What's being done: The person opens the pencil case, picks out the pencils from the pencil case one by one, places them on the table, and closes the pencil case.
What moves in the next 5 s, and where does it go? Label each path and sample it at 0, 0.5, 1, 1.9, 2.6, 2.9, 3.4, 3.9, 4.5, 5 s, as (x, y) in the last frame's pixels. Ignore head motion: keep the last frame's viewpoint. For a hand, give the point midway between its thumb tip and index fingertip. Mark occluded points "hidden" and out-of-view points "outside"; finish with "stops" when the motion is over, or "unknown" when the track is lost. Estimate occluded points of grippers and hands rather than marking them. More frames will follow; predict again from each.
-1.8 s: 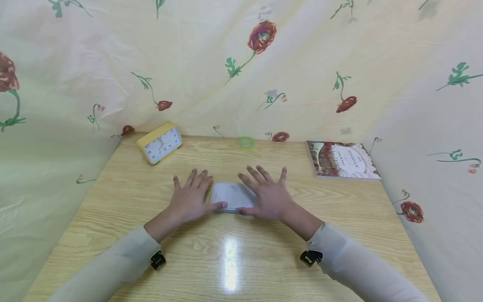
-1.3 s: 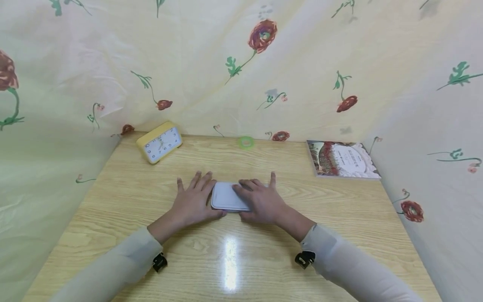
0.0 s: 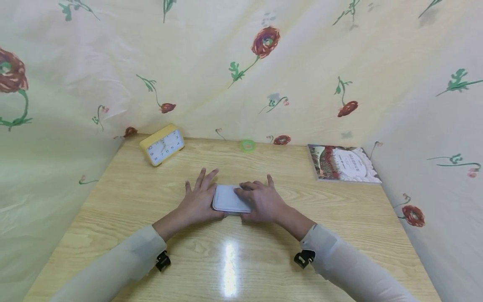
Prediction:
left hand: (231, 201) (231, 202) (230, 202) (231, 201) (230, 201) (230, 200) (231, 191) (232, 191) unknown
right hand: (245, 203) (247, 197) (253, 177) (257, 179) (255, 191) (256, 192) unknown

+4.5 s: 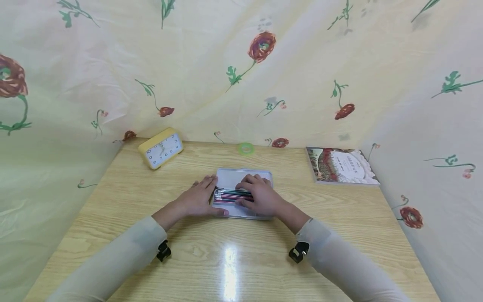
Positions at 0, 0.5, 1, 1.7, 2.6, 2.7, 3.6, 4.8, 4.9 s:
teal striped pencil: hidden hidden hidden (242, 192) (270, 189) (276, 188) (309, 193) stops
right hand: (243, 196) (240, 194) (238, 196) (239, 193) (266, 188) (271, 188) (304, 192) (255, 197) (249, 198)

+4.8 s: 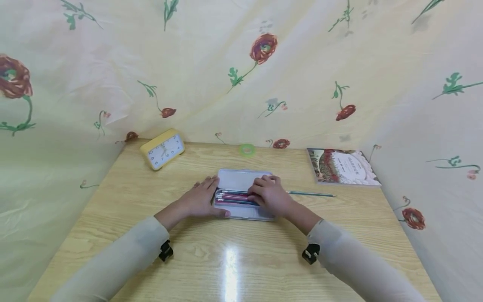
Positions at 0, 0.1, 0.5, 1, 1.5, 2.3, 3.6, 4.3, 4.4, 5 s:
red striped pencil: hidden hidden hidden hidden hidden (244, 195) (279, 191) (311, 198) stops
right hand: (257, 198) (251, 199) (243, 199) (243, 199) (240, 198) (238, 198) (276, 191) (308, 195) (308, 196) (302, 196)

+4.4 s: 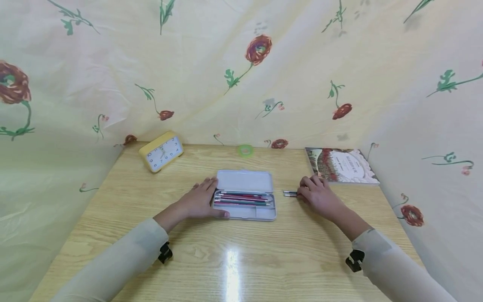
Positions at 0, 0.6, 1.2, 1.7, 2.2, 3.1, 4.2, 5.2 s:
dark striped pencil: hidden hidden hidden hidden hidden (243, 197) (259, 192) (309, 194)
right hand: (306, 195) (300, 195) (253, 199) (239, 200) (239, 200) (237, 200) (254, 191) (305, 195)

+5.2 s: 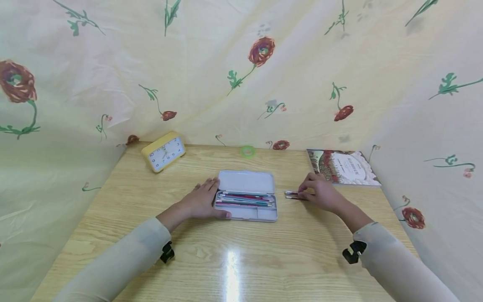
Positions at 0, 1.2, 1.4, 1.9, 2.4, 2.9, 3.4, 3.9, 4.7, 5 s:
teal striped pencil: hidden hidden hidden hidden hidden hidden hidden (244, 195) (265, 192) (277, 193)
right hand: (307, 196) (285, 195) (272, 197) (266, 196) (265, 196) (261, 195) (251, 194) (241, 194) (264, 193) (277, 193)

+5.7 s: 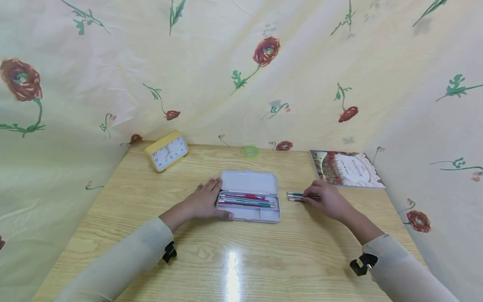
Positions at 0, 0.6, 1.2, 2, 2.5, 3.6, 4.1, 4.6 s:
right hand: (312, 199) (315, 204) (314, 204) (310, 201) (288, 198) (271, 205) (266, 206) (257, 205)

